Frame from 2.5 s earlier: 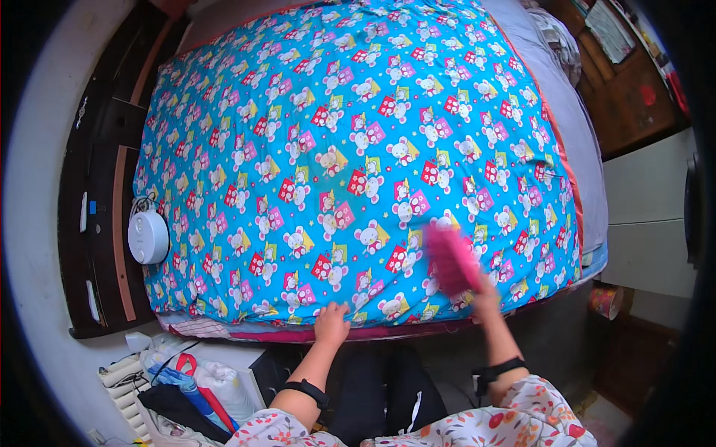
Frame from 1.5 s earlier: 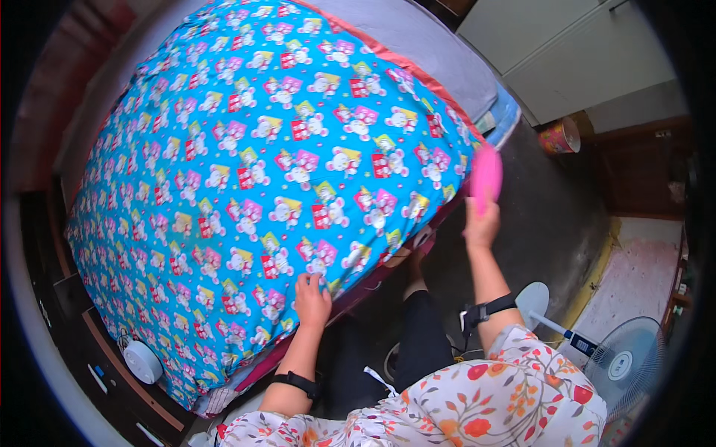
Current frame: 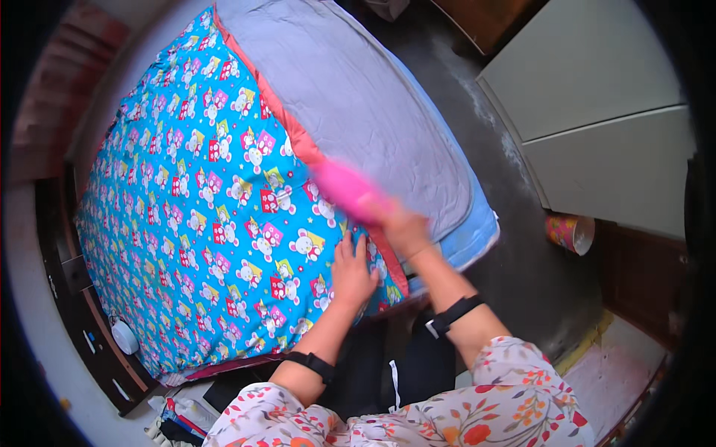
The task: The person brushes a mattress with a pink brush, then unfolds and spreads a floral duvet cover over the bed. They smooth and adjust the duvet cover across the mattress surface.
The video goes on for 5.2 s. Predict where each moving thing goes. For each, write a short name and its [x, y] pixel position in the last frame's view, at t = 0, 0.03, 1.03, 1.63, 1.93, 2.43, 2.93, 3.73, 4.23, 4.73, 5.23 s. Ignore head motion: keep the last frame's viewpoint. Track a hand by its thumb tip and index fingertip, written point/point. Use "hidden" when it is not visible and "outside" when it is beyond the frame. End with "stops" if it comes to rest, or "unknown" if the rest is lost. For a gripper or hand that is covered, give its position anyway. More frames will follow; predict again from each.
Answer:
pink hand brush: [352, 192] [381, 172] [360, 265] [360, 207] [400, 30] [398, 141] [325, 81] [303, 41] [302, 36] [314, 93] [327, 61]
blue cartoon-print sheet: [218, 212] [218, 212] [189, 248] [214, 226] [208, 238] [208, 238] [208, 238] [208, 238] [267, 195] [246, 191] [246, 191]
left hand: [373, 268]/[361, 239] [377, 267]/[360, 236] [296, 302]/[284, 288] [377, 255]/[367, 252] [435, 209]/[395, 203] [445, 192]/[398, 200] [437, 184]/[413, 200] [302, 101]/[282, 101] [345, 169]/[333, 167] [469, 216]/[460, 221] [320, 122]/[306, 123]
right hand: [403, 211]/[392, 193] [423, 201]/[414, 181] [409, 259]/[384, 247] [413, 183]/[385, 192] [425, 52]/[408, 31] [434, 110]/[413, 115] [364, 62]/[342, 58] [301, 16]/[295, 25] [303, 17]/[304, 26] [326, 65]/[325, 72] [327, 29]/[315, 46]

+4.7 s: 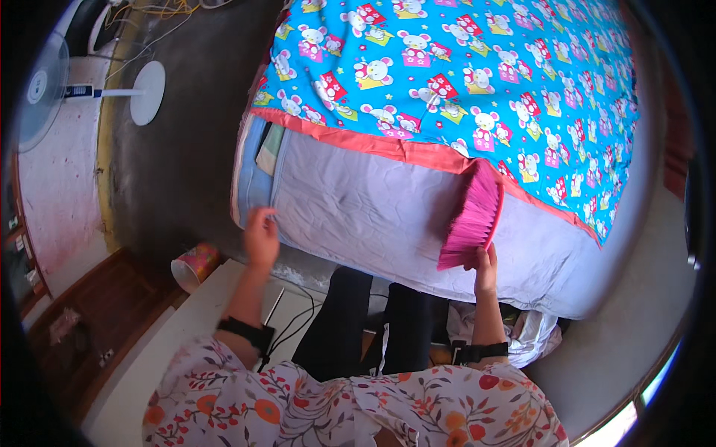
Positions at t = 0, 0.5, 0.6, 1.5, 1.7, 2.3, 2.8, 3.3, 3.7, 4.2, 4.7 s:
pink hand brush: [474, 218] [481, 251] [484, 262] [482, 259] [482, 259] [484, 259] [483, 260] [474, 313] [485, 290] [493, 298] [539, 307]
blue cartoon-print sheet: [470, 78] [470, 78] [470, 78] [521, 76] [522, 76] [527, 63] [540, 78] [593, 122] stops
left hand: [271, 222]/[274, 212] [452, 200]/[465, 192] [480, 192]/[492, 182] [481, 177]/[475, 181] [466, 169]/[459, 175] [467, 186]/[463, 186] [476, 193]/[474, 189] [433, 224]/[428, 215] [448, 240]/[446, 223] [463, 258]/[473, 240] [485, 270]/[492, 251]
right hand: [479, 249]/[477, 241] [498, 279]/[500, 257] [507, 276]/[510, 255] [580, 244]/[577, 245] [587, 243]/[585, 247] [509, 280]/[513, 262] [500, 273]/[505, 244] [498, 311]/[488, 297] [506, 302]/[507, 281] [501, 323]/[514, 301] [532, 317]/[543, 316]

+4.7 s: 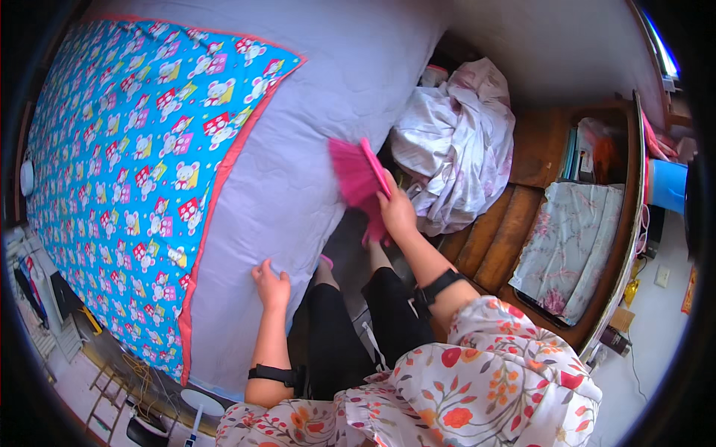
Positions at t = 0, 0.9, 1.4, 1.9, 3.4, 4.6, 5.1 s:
pink hand brush: [362, 179] [476, 197] [494, 186] [407, 185] hidden hidden hidden
white and pink floral duvet cover: [453, 145] [464, 129] [481, 159] [485, 207] outside hidden [106, 353]
left hand: [283, 274]/[267, 261] [449, 182]/[438, 168] [466, 234]/[460, 204] [399, 317]/[374, 255] [95, 410]/[88, 400] [102, 412]/[92, 383] [104, 405]/[94, 380]
right hand: [373, 194]/[382, 168] [481, 216]/[490, 212] [494, 200]/[481, 192] [455, 219]/[425, 214] unknown

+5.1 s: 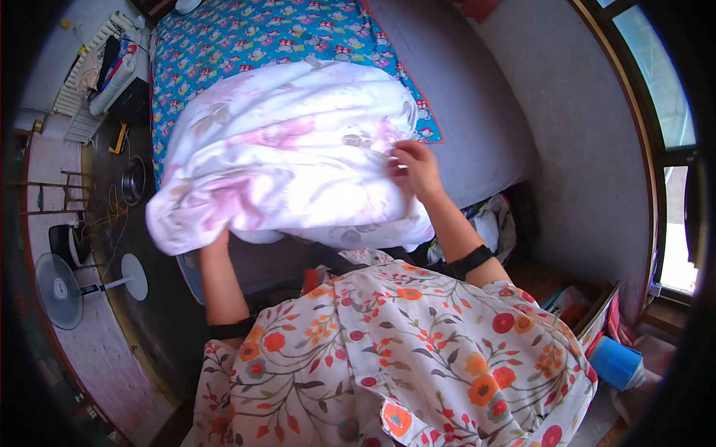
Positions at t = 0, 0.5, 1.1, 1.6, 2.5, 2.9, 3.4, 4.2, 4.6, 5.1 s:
white and pink floral duvet cover: [291, 162] [254, 198] [311, 140] [363, 150] [376, 152] [367, 150] [340, 151] [377, 128] [390, 116] [461, 123]
left hand: [203, 176]/[195, 160] [160, 222]/[163, 207] [166, 213]/[177, 199] [220, 160]/[235, 152] [173, 206]/[164, 198] [248, 190]/[254, 184] [332, 240]/[353, 226] [368, 251]/[368, 245] [348, 259]/[350, 250] [358, 232]/[369, 225]
right hand: [390, 157]/[391, 151] [340, 183]/[342, 183] [418, 6]/outside [429, 193]/[442, 200] [506, 240]/[512, 241] [488, 193]/[492, 177] [354, 212]/[353, 203] [416, 129]/[430, 110] [384, 164]/[392, 155] [545, 155]/[539, 147]

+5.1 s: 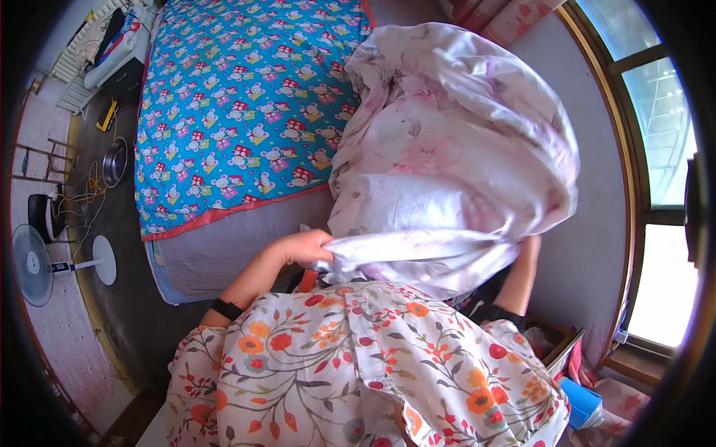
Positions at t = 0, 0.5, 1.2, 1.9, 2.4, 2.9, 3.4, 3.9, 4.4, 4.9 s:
white and pink floral duvet cover: [447, 168] [394, 155] [400, 152] [330, 141] [286, 169] [305, 172] [353, 155] [312, 167] [297, 198] [308, 203]
left hand: [328, 264]/[340, 257] [353, 248]/[345, 209] [317, 223]/[311, 195] [224, 173]/[217, 168] [79, 239]/[86, 224] [110, 231]/[120, 219] [117, 207]/[130, 191] [123, 195]/[134, 182] [107, 275]/[114, 264] [116, 292]/[131, 285]
right hand: [527, 208]/[522, 197] [355, 258]/[358, 256] [397, 159]/[395, 150] [347, 221]/[335, 213] [379, 195]/[404, 183] [439, 167]/[438, 165] [529, 126]/[529, 119] [415, 189]/[446, 163] [368, 264]/[366, 260] [360, 130]/[378, 129]

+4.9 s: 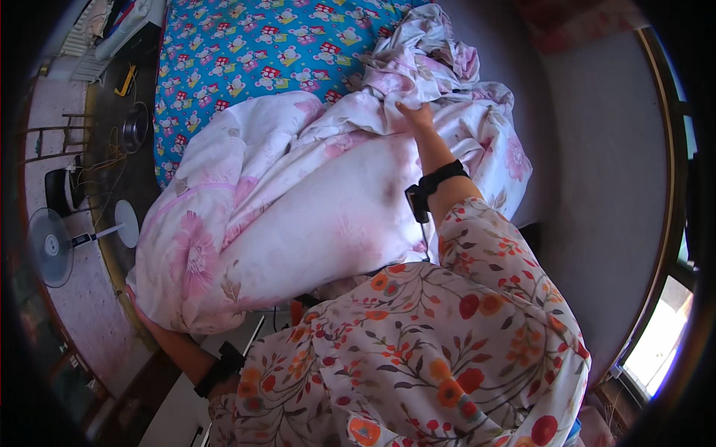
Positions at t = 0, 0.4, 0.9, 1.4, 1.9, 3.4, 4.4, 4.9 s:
white and pink floral duvet cover: [330, 190] [365, 165] [373, 177] [382, 164] [347, 177] [364, 220] [363, 197] [347, 59]
left hand: [130, 282]/[144, 270] [236, 229]/[241, 222] [252, 294]/[252, 266] [272, 249]/[240, 210] [178, 244]/[180, 218] [130, 263]/[126, 266] [206, 195]/[217, 196] [214, 61]/[200, 51]
right hand: [396, 105]/[416, 104] [285, 288]/[268, 278] [394, 119]/[412, 120] [308, 236]/[281, 209] [393, 154]/[393, 138] [542, 233]/[550, 235] [470, 191]/[475, 178] [435, 24]/[440, 3]

